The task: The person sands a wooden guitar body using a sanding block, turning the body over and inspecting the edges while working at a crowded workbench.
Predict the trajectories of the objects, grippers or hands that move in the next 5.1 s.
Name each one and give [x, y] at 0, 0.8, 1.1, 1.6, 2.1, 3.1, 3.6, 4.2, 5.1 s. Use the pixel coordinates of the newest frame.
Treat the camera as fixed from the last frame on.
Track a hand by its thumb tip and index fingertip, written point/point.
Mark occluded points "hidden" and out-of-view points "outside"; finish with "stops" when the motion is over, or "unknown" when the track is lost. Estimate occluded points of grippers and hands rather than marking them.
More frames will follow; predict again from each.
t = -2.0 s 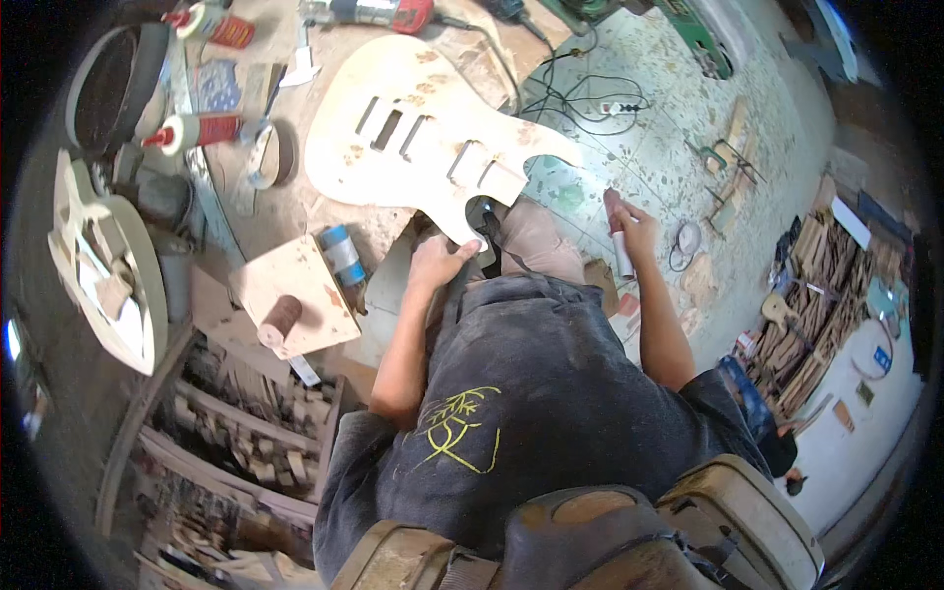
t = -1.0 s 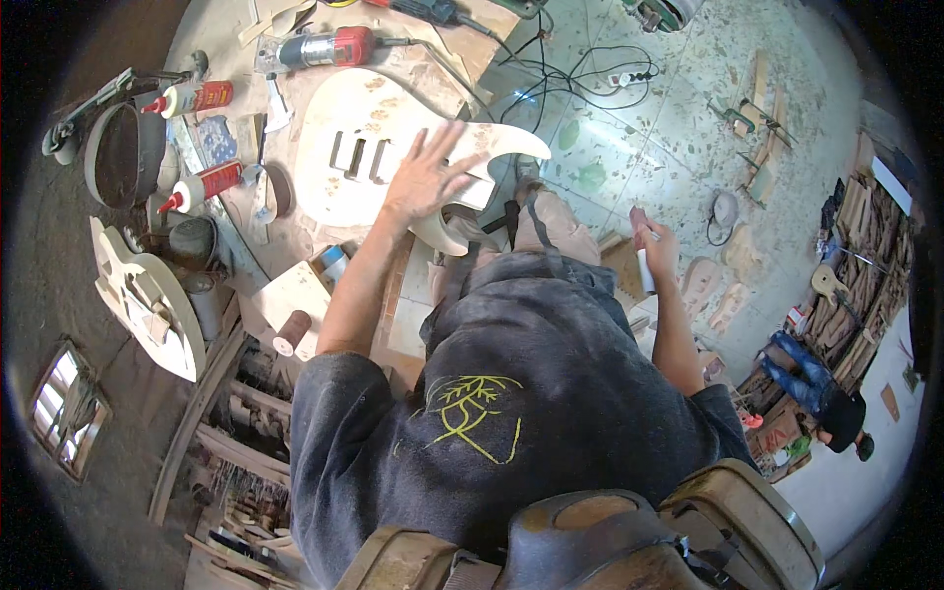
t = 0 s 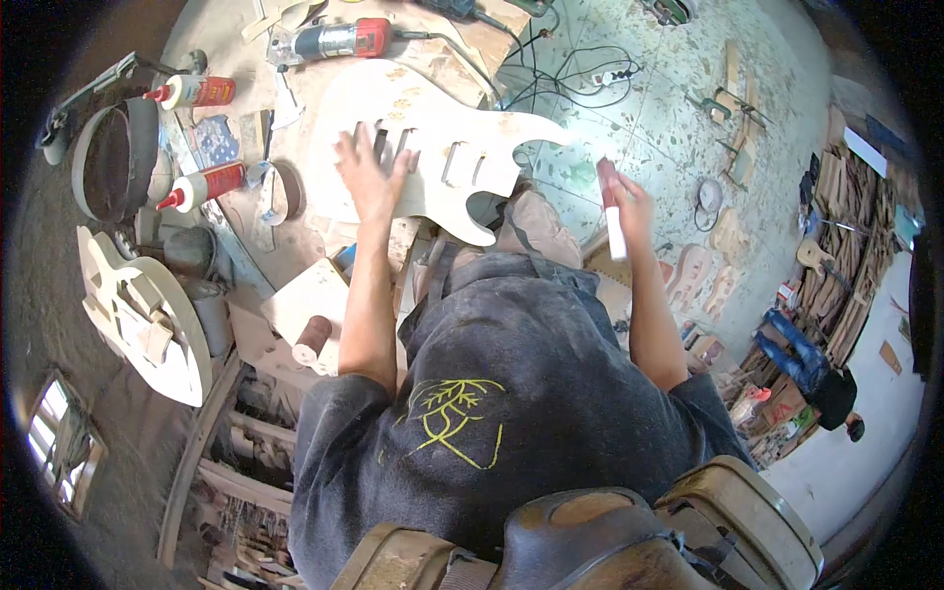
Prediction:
white sanding stick wrapped in brown sandpaper: [611, 208] [583, 97] [590, 158] [579, 189] [581, 220] [556, 86] [466, 28] [492, 45] [492, 45]
left hand: [414, 159]/[367, 126] [373, 171]/[316, 168] [373, 178]/[316, 174] [373, 177]/[326, 162] [470, 208]/[452, 168] [440, 287]/[419, 281] [525, 349]/[513, 356] [458, 298]/[444, 291] [576, 174]/[559, 177]
right hand: [611, 181]/[617, 177] [577, 89]/[586, 76] [589, 131]/[602, 121] [578, 164]/[586, 155] [578, 192]/[582, 184] [541, 77]/[540, 56] [457, 26]/[455, 7] [650, 236]/[653, 234] [699, 209]/[700, 214]

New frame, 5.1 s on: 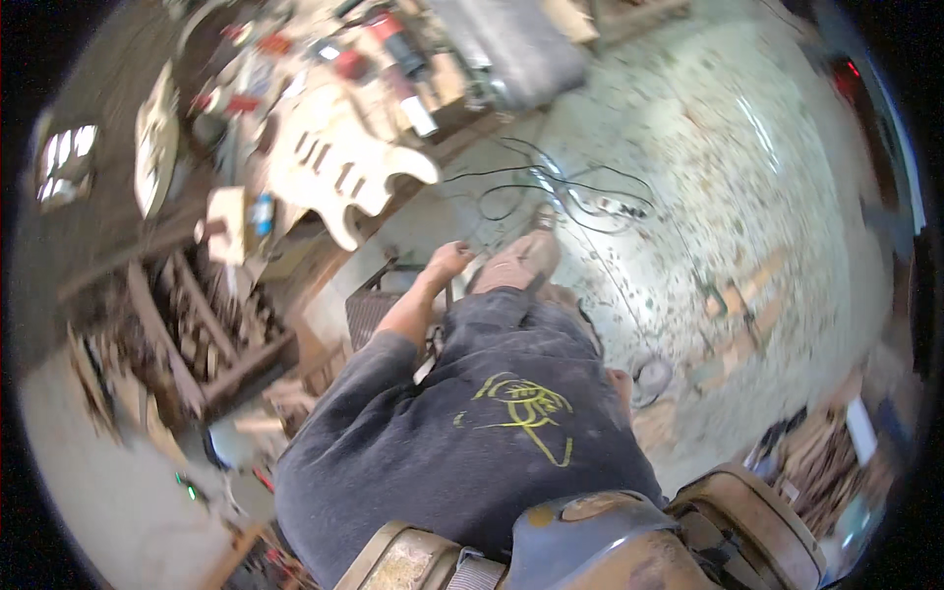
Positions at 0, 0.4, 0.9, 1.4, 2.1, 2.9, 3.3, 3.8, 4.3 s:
left hand: [473, 253]/[465, 249] [489, 259]/[482, 257] [602, 337]/[584, 331] [610, 317]/[591, 304] [616, 317]/[595, 305] [614, 321]/[598, 307] [615, 320]/[600, 307] [616, 319]/[602, 308] [601, 304]/[587, 295]
right hand: [605, 369]/[605, 374] [704, 279]/[707, 292] [676, 239]/[684, 236] [622, 221]/[625, 210] [621, 213]/[626, 210] [610, 220]/[618, 214] [617, 214]/[623, 211] [626, 207]/[629, 202] [629, 203]/[635, 199]

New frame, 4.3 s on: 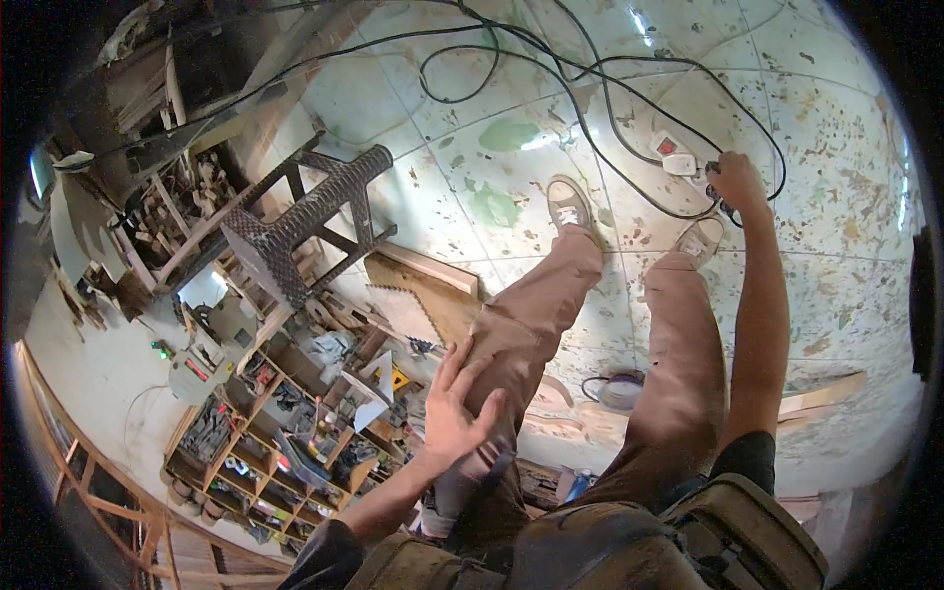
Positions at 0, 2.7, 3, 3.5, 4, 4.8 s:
beige power cord with plug: hidden [698, 110] [591, 50] [571, 67] [569, 73] hidden
left hand: [494, 392]/[484, 357] [289, 36]/outside [418, 50]/[460, 34] [502, 91]/[519, 82] [501, 80]/[517, 72] unknown
right hand: [709, 167]/[724, 164] [715, 174]/[726, 177] [699, 163]/[712, 164] [708, 162]/[720, 166] [704, 159]/[715, 159] [747, 260]/[766, 238]

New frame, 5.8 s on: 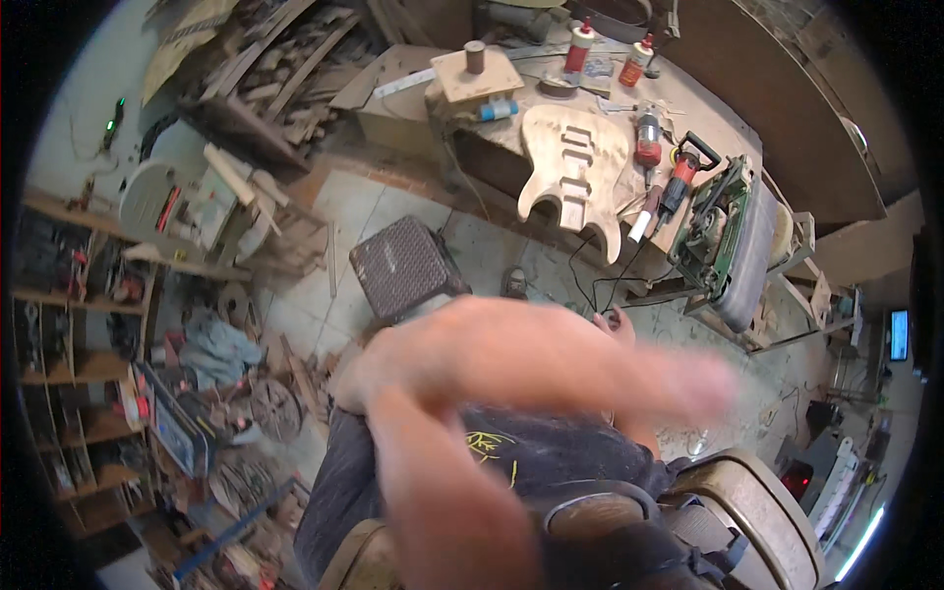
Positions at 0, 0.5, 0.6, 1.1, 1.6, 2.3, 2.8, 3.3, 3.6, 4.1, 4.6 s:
pale wooden guitar body with routed cavities: [575, 170] [578, 160] [579, 154] [562, 41] [468, 126] [455, 139] [482, 137] [485, 145] [485, 143] [485, 141] [485, 133]
left hand: [477, 569]/[680, 318] [448, 160]/[450, 167] [480, 167]/[481, 182] outside [372, 163]/[395, 162] [411, 219]/[426, 218] [377, 137]/[385, 139] [454, 76]/[459, 70] [458, 73]/[465, 69] [467, 68]/[475, 72] [468, 58]/[463, 68]
right hand: [594, 316]/[611, 308] [594, 248]/[612, 237] [600, 248]/[613, 239] [650, 160]/[663, 136] [559, 48]/[563, 23] [499, 171]/[495, 168] [534, 167]/[518, 170] [541, 191]/[527, 191] [545, 198]/[533, 200] [550, 190]/[535, 194] [549, 182]/[535, 186]

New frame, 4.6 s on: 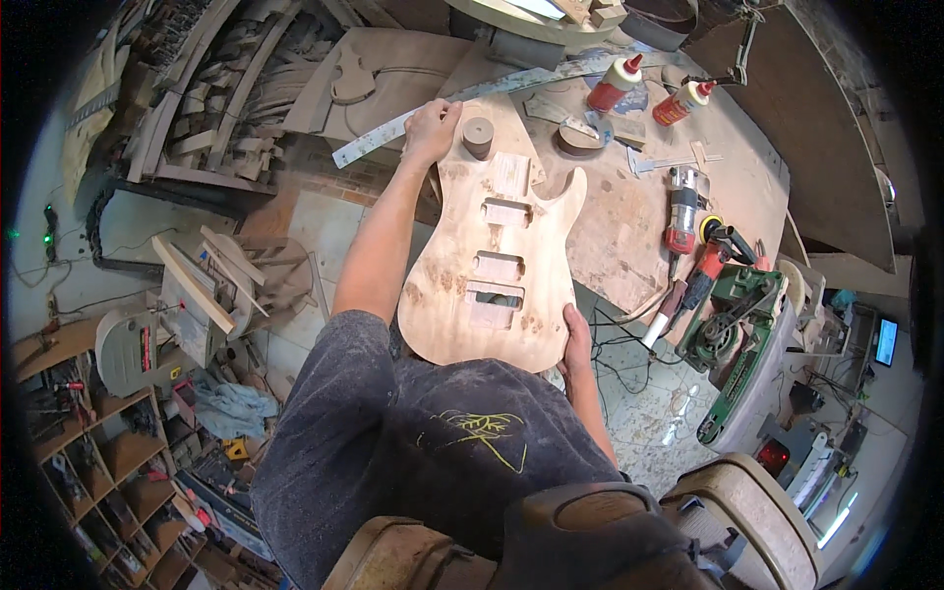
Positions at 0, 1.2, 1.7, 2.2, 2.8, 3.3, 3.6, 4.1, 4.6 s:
pale wooden guitar body with routed cavities: [497, 260] [491, 251] [488, 252] [488, 254] [492, 256] [499, 270] [502, 278] stops
left hand: [459, 103]/[451, 112] [460, 96]/[443, 112] [456, 100]/[454, 107] [445, 106]/[449, 104] [446, 103]/[444, 115] [453, 115]/[451, 105] [451, 121]/[451, 111] [448, 132]/[449, 119] [445, 135]/[447, 121]
right hand: [569, 306]/[551, 293] [563, 298]/[543, 288] [557, 300]/[541, 288] [556, 302]/[541, 290] [563, 300]/[544, 294] [568, 315]/[549, 306] [571, 322]/[552, 314] stops

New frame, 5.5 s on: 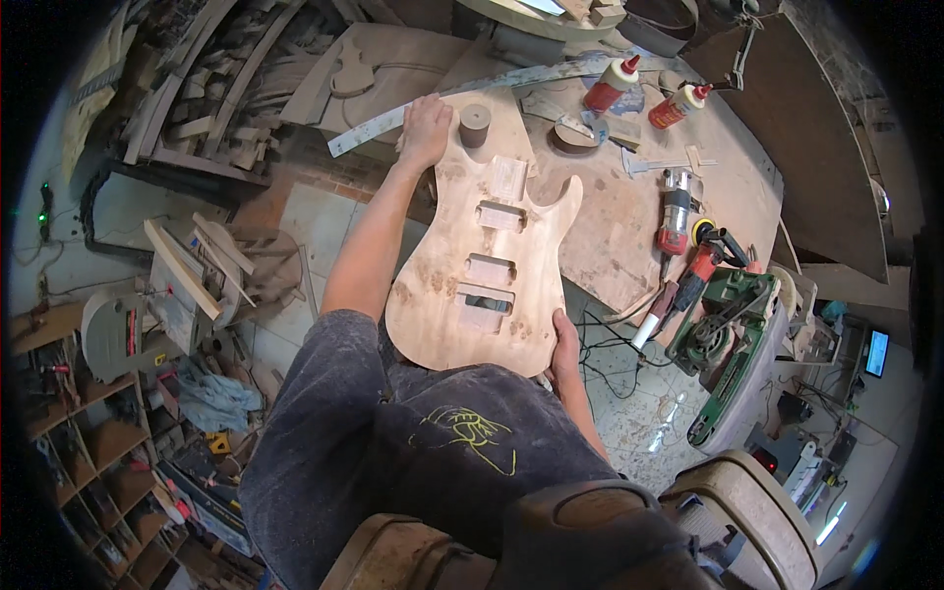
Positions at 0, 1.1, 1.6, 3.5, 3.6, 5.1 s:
pale wooden guitar body with routed cavities: [488, 264] [487, 254] [487, 251] [481, 245] [481, 245] [478, 255]
left hand: [448, 109]/[444, 106] [449, 100]/[444, 101] [449, 98]/[443, 101] [443, 90]/[434, 98] [443, 89]/[434, 98] [448, 120]/[441, 104]
right hand: [561, 310]/[538, 302] [560, 301]/[540, 292] [558, 299]/[538, 290] stops

